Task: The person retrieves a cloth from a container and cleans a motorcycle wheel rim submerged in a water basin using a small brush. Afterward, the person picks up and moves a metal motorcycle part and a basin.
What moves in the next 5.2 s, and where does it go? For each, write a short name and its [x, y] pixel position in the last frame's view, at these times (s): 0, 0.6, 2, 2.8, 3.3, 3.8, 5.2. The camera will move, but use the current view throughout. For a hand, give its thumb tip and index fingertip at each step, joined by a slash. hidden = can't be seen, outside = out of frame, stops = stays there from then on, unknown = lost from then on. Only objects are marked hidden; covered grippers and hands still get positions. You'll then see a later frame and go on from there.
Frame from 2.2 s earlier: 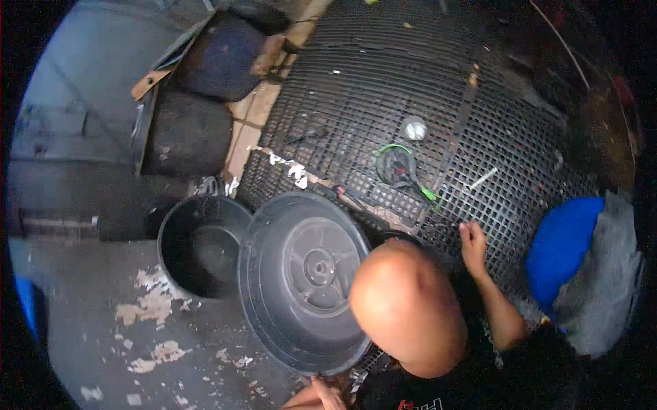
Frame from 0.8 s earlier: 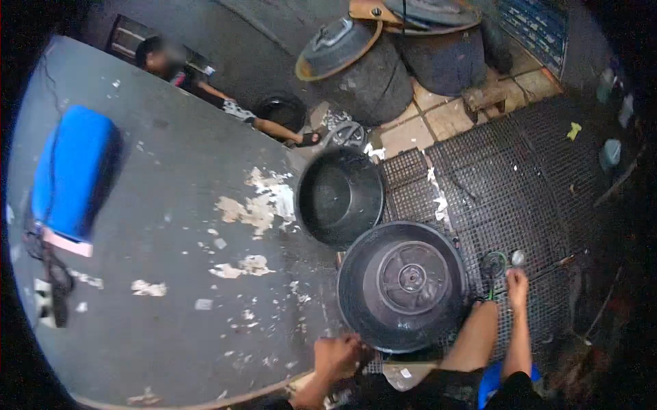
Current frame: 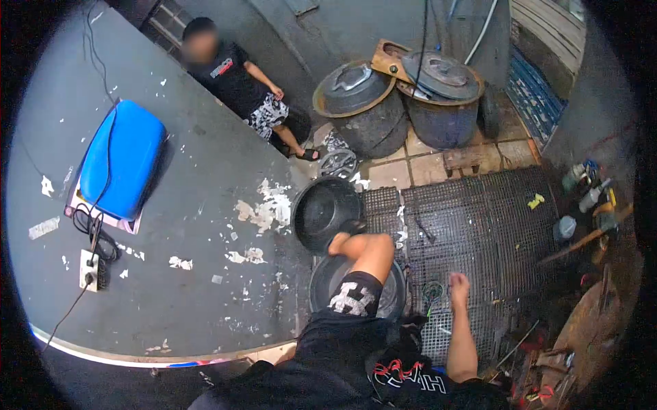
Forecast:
black plastic basin: [326, 212] [326, 212] [326, 212] [318, 206] [318, 201] [319, 201] [322, 173]
thin black hose: hidden hidden [372, 170] [372, 170] [346, 172] [334, 171] [333, 143]
left hand: [304, 341]/[303, 340] [358, 140]/[359, 139] [354, 110]/[361, 118] [302, 198]/[298, 200] [297, 196]/[296, 197] [313, 183]/[315, 185] [255, 108]/[253, 113]
right hand: [454, 273]/[452, 277] [392, 168]/[397, 173] [371, 71]/[374, 74] [353, 123]/[357, 122] [335, 128]/[339, 128] [336, 117]/[338, 118] [358, 101]/[357, 100]

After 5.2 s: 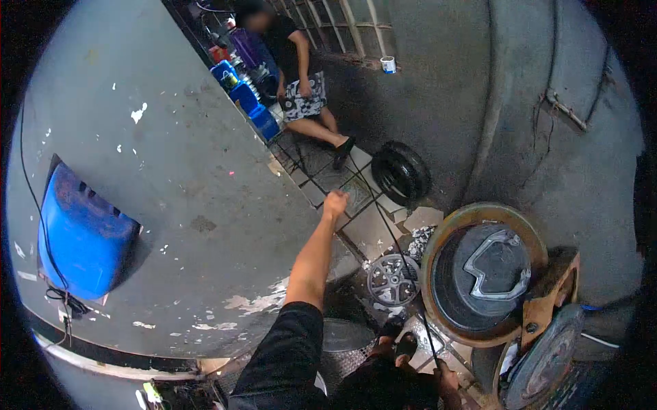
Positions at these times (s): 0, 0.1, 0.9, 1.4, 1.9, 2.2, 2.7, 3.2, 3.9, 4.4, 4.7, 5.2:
silver metal motorcycle grab rail: [496, 266] [496, 266] [496, 266] [496, 266] [496, 266] [496, 266] [496, 266] [496, 266] [496, 266] [504, 269] [501, 257] [413, 361]
pressure washer spray gun: hidden hidden [295, 145] [303, 155] [333, 171] [379, 227] [449, 333] outside outside outside outside outside
thin black hose: [409, 277] [416, 285] [417, 312] [420, 346] [424, 393] [429, 399] [389, 337] stops
left hand: [348, 194]/[341, 196] [338, 182]/[333, 184] [310, 148]/[291, 153] [300, 135]/[299, 140] [325, 149]/[322, 148] [383, 224]/[377, 207] [391, 376]/[401, 339] [386, 405]/[408, 380] [478, 277]/[485, 274] [498, 269]/[504, 266] [503, 262]/[502, 257] [390, 394]/[388, 386]
right hand: [436, 373]/[440, 363] [438, 369]/[441, 360] [441, 378]/[445, 375] [443, 403]/[446, 403] outside outside unknown

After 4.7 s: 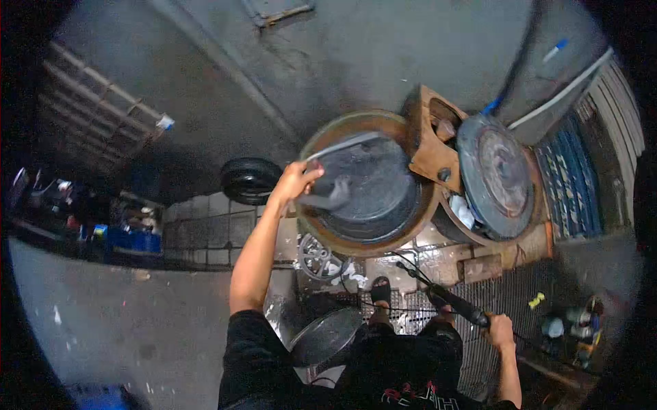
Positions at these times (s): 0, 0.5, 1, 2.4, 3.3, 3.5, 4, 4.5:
black plastic basin: [324, 332] [324, 332] [324, 332] [324, 332] [324, 332] [324, 332] [312, 336] [298, 310]
silver metal motorcycle grab rail: [331, 169] [343, 312] [415, 389] [439, 368] stops
pressure washer spray gun: [462, 306] [477, 275] [470, 267] [488, 267] [438, 285] [443, 278] [440, 304] [447, 304]
left hand: [321, 175]/[319, 171] [348, 349]/[343, 344] [430, 396]/[425, 398] [462, 377]/[461, 378] outside [362, 401]/[356, 399] [304, 347]/[302, 341] [283, 309]/[278, 302]
right hand: [486, 332]/[490, 319] [497, 271]/[498, 269] [467, 269]/[467, 257] [478, 265]/[478, 258] [451, 285]/[452, 271] [461, 275]/[466, 268] [464, 311]/[469, 309] [467, 317]/[470, 318]

